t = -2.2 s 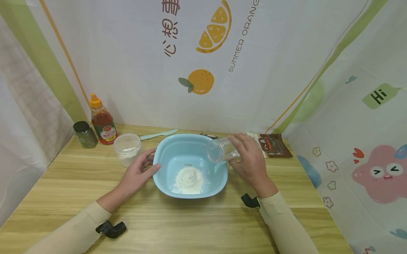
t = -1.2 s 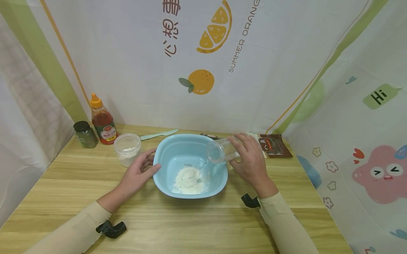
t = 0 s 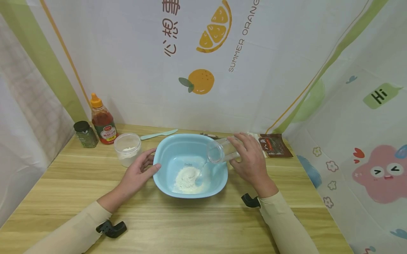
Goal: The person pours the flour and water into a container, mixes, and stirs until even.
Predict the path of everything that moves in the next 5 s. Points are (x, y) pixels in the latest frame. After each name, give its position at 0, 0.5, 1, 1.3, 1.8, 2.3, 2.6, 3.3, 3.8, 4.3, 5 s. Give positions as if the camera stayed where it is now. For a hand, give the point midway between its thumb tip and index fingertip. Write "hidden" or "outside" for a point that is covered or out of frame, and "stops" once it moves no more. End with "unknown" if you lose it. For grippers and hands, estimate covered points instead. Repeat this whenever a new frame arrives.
clear drinking glass: (225, 150) (225, 150) (225, 149) (225, 149) (225, 149) (225, 150) (224, 149) (245, 140) (252, 140) (254, 142) (255, 142)
right hand: (231, 147) (231, 147) (230, 147) (231, 147) (230, 147) (230, 147) (229, 148) (245, 140) (251, 139) stops

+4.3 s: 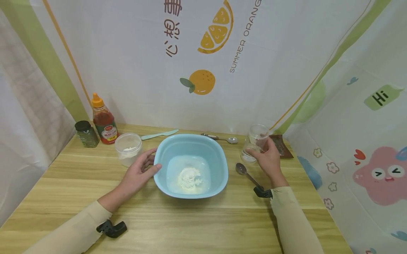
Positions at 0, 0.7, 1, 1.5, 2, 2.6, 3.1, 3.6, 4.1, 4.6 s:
right hand: (254, 142) (254, 143) (254, 143) (254, 142) (254, 143) (257, 143) (264, 147) (256, 162) (252, 178) (253, 185)

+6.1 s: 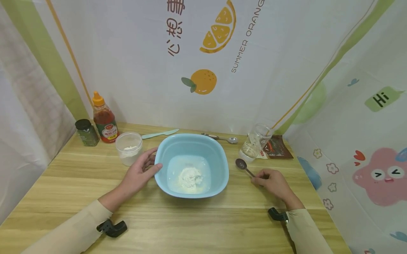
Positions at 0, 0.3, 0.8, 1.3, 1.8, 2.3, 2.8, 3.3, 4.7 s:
dark brown spoon: (249, 171) (246, 169) (247, 167) (242, 151) (221, 149) (205, 157) (200, 162) (197, 171) (194, 159)
right hand: (254, 180) (253, 176) (253, 166) (251, 148) (227, 147) (209, 155) (203, 160) (200, 170) (197, 160)

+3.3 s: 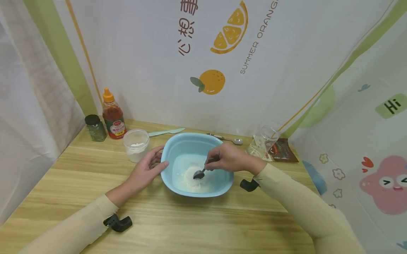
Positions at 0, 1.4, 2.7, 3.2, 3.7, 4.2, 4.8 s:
dark brown spoon: (203, 171) (200, 158) (207, 170) (191, 167) (202, 152) (189, 165) (212, 166)
right hand: (206, 169) (203, 159) (209, 169) (194, 164) (203, 150) (193, 164) (214, 165)

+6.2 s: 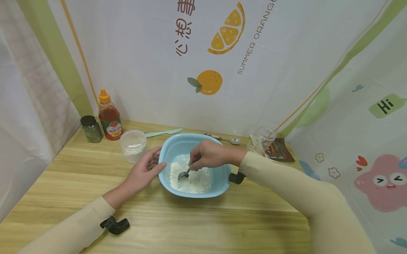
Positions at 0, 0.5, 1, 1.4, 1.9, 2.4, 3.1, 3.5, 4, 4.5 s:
dark brown spoon: (188, 172) (192, 154) (197, 169) (191, 155) (204, 166) (198, 159) (194, 170) (201, 179) (195, 168) (183, 174)
right hand: (190, 169) (195, 153) (200, 167) (194, 153) (206, 163) (200, 158) (198, 166) (202, 175) (197, 167) (187, 171)

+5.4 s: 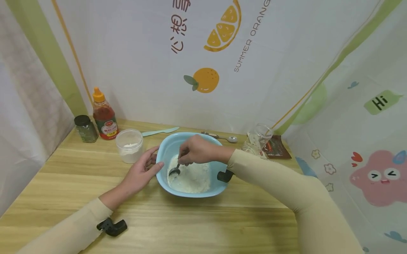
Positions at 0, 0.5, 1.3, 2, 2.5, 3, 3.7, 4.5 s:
dark brown spoon: (177, 168) (192, 165) (203, 158) (199, 156) (195, 167) (205, 179) (200, 180) (192, 182)
right hand: (180, 164) (192, 163) (204, 156) (202, 155) (198, 165) (207, 175) (201, 175) (195, 178)

